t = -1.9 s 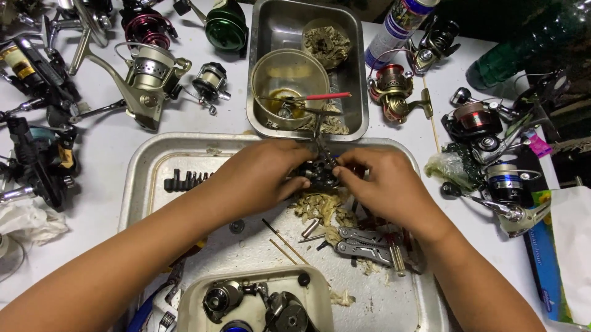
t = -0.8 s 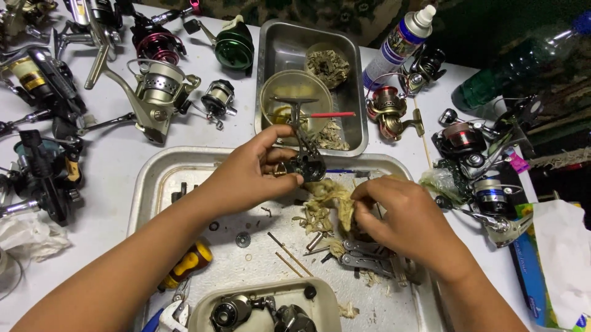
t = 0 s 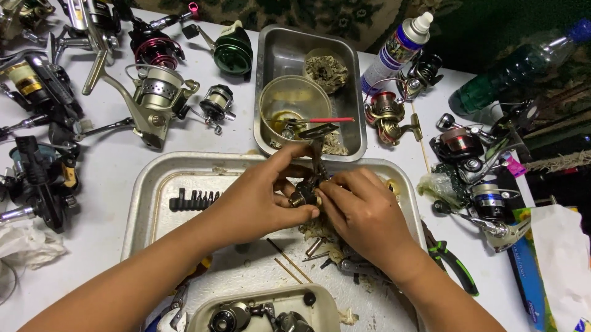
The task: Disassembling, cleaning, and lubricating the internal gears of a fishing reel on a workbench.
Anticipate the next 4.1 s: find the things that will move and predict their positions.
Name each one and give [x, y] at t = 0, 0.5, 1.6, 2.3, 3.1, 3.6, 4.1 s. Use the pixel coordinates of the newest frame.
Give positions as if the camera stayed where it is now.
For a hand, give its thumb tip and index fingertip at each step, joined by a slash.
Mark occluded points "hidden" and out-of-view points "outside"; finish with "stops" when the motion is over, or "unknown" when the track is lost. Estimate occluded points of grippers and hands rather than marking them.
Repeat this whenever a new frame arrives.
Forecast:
dark open fishing reel body: [311, 184] [312, 184] [300, 159] [289, 144] [311, 179] [313, 180] [316, 182]
stained yellowish tissue wad: [319, 198] [321, 192] [339, 186] [339, 187] [340, 189] [334, 193] [345, 192]
left hand: [317, 215]/[310, 148] [320, 211]/[322, 150] [298, 182]/[287, 129] [288, 163]/[269, 110] [318, 213]/[311, 142] [321, 215]/[315, 144] [328, 220]/[323, 166]
right hand: [320, 190]/[320, 188] [323, 182]/[322, 180] [348, 196]/[349, 186] [301, 210]/[302, 207] [324, 184]/[326, 178] [323, 187]/[323, 180] [328, 180]/[329, 178]

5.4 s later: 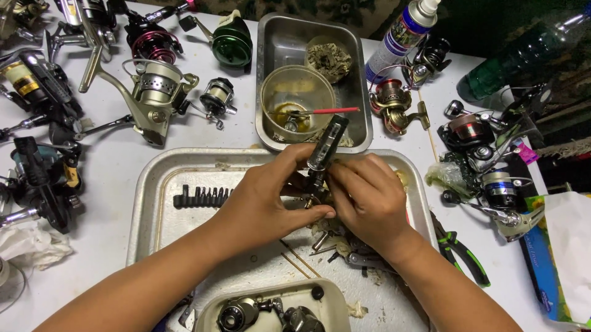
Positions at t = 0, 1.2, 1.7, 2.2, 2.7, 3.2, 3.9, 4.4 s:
dark open fishing reel body: [314, 181] [327, 186] [338, 201] [345, 205] [334, 202] [327, 184] [331, 192] [329, 191]
left hand: [332, 215]/[326, 150] [316, 215]/[334, 163] [323, 217]/[339, 183] [328, 203]/[345, 189] [320, 216]/[335, 192] [327, 206]/[340, 169] [329, 212]/[341, 181] [322, 212]/[341, 179]
right hand: [333, 173]/[330, 169] [343, 170]/[334, 163] [337, 173]/[331, 166] [343, 165]/[334, 163] [333, 162]/[322, 166] [333, 162]/[329, 166] [334, 163]/[329, 159] [327, 167]/[324, 165]

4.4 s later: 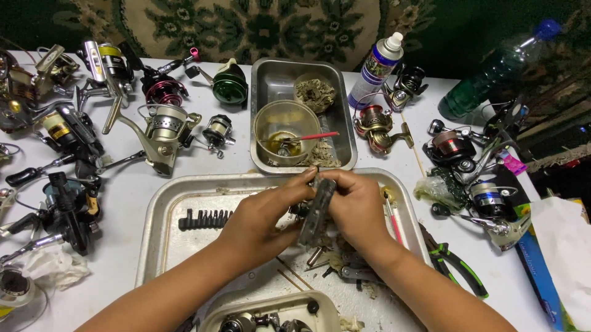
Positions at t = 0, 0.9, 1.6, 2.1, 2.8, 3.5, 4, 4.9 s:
dark open fishing reel body: [312, 205] [310, 207] [313, 207] [297, 173] [296, 171] [283, 162] [266, 153] [267, 151]
left hand: [307, 224]/[317, 192] [308, 224]/[320, 189] [306, 224]/[317, 195] [290, 204]/[273, 148] [287, 192]/[261, 140] [277, 179]/[266, 137] [259, 167]/[254, 127] [260, 163]/[258, 132]
right hand: [310, 184]/[308, 183] [324, 184]/[312, 182] [319, 188]/[312, 187] [332, 175]/[328, 174] [334, 185]/[336, 179] [331, 223]/[327, 214] [305, 211]/[309, 206] [286, 233]/[310, 238]

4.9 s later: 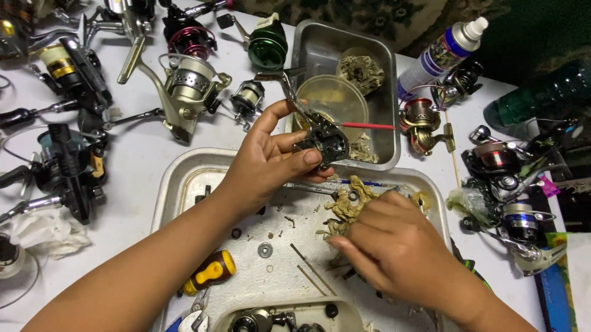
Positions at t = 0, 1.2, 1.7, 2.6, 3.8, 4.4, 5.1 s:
dark open fishing reel body: [322, 141] [327, 152] [303, 121] [317, 138] [347, 189] [347, 196] [350, 198]
small round grey gear: [265, 250] [265, 250] [262, 249] [382, 195] [379, 191] [356, 207] [357, 208]
left hand: [317, 156]/[310, 114] [320, 169]/[312, 115] [293, 136]/[277, 88] [311, 157]/[302, 103] [336, 211]/[332, 148] [347, 232]/[339, 157] [343, 231]/[334, 157]
right hand: [331, 242]/[356, 250] [430, 232]/[429, 223] [273, 256]/[273, 245] [395, 207]/[373, 189] [384, 206]/[386, 183] [361, 220]/[360, 205] [375, 216]/[372, 209]

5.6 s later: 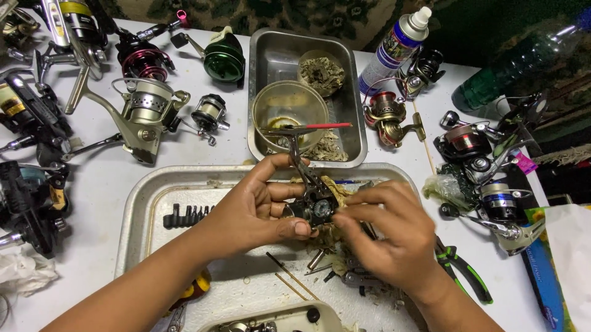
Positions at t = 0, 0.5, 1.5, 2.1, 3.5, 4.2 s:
dark open fishing reel body: [314, 203] [316, 204] [303, 211] [303, 212] [298, 211] [299, 213]
small round grey gear: [322, 209] [323, 214] [312, 228] [313, 224] [306, 232] [306, 228]
left hand: [303, 230]/[297, 164] [309, 221]/[309, 167] [305, 222]/[310, 177] [306, 226]/[308, 169] [300, 227]/[312, 169] [307, 235]/[313, 170]
right hand: [335, 218]/[341, 216] [332, 214]/[327, 185] [320, 224]/[319, 203] [323, 218]/[318, 202] [313, 227]/[310, 209] [318, 225]/[311, 206]

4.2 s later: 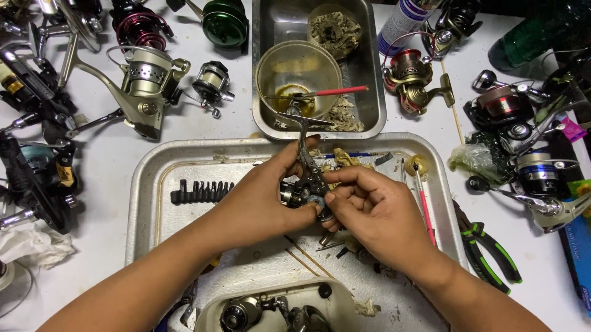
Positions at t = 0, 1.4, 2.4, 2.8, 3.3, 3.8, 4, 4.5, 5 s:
dark open fishing reel body: [307, 186] [331, 166] [329, 167] [327, 170] [324, 173] [318, 172] [318, 171] [315, 176] [316, 181]
small round grey gear: [316, 203] [328, 180] [331, 182] [330, 184] [328, 188] [323, 191] [322, 191] [324, 193] [322, 197]
left hand: [316, 210]/[323, 140] [332, 201]/[318, 173] [330, 204]/[334, 175] [328, 199]/[330, 185] [324, 197]/[321, 178] [320, 194]/[319, 182] [319, 196]/[317, 180] [315, 192]/[317, 157] [313, 195]/[317, 166]
right hand: [328, 199]/[321, 179] [343, 180]/[340, 161] [342, 182]/[343, 161] [342, 181]/[341, 166] [338, 191]/[336, 169] [330, 194]/[331, 171] [329, 194]/[331, 170] [333, 193]/[332, 169] [331, 199]/[333, 176]

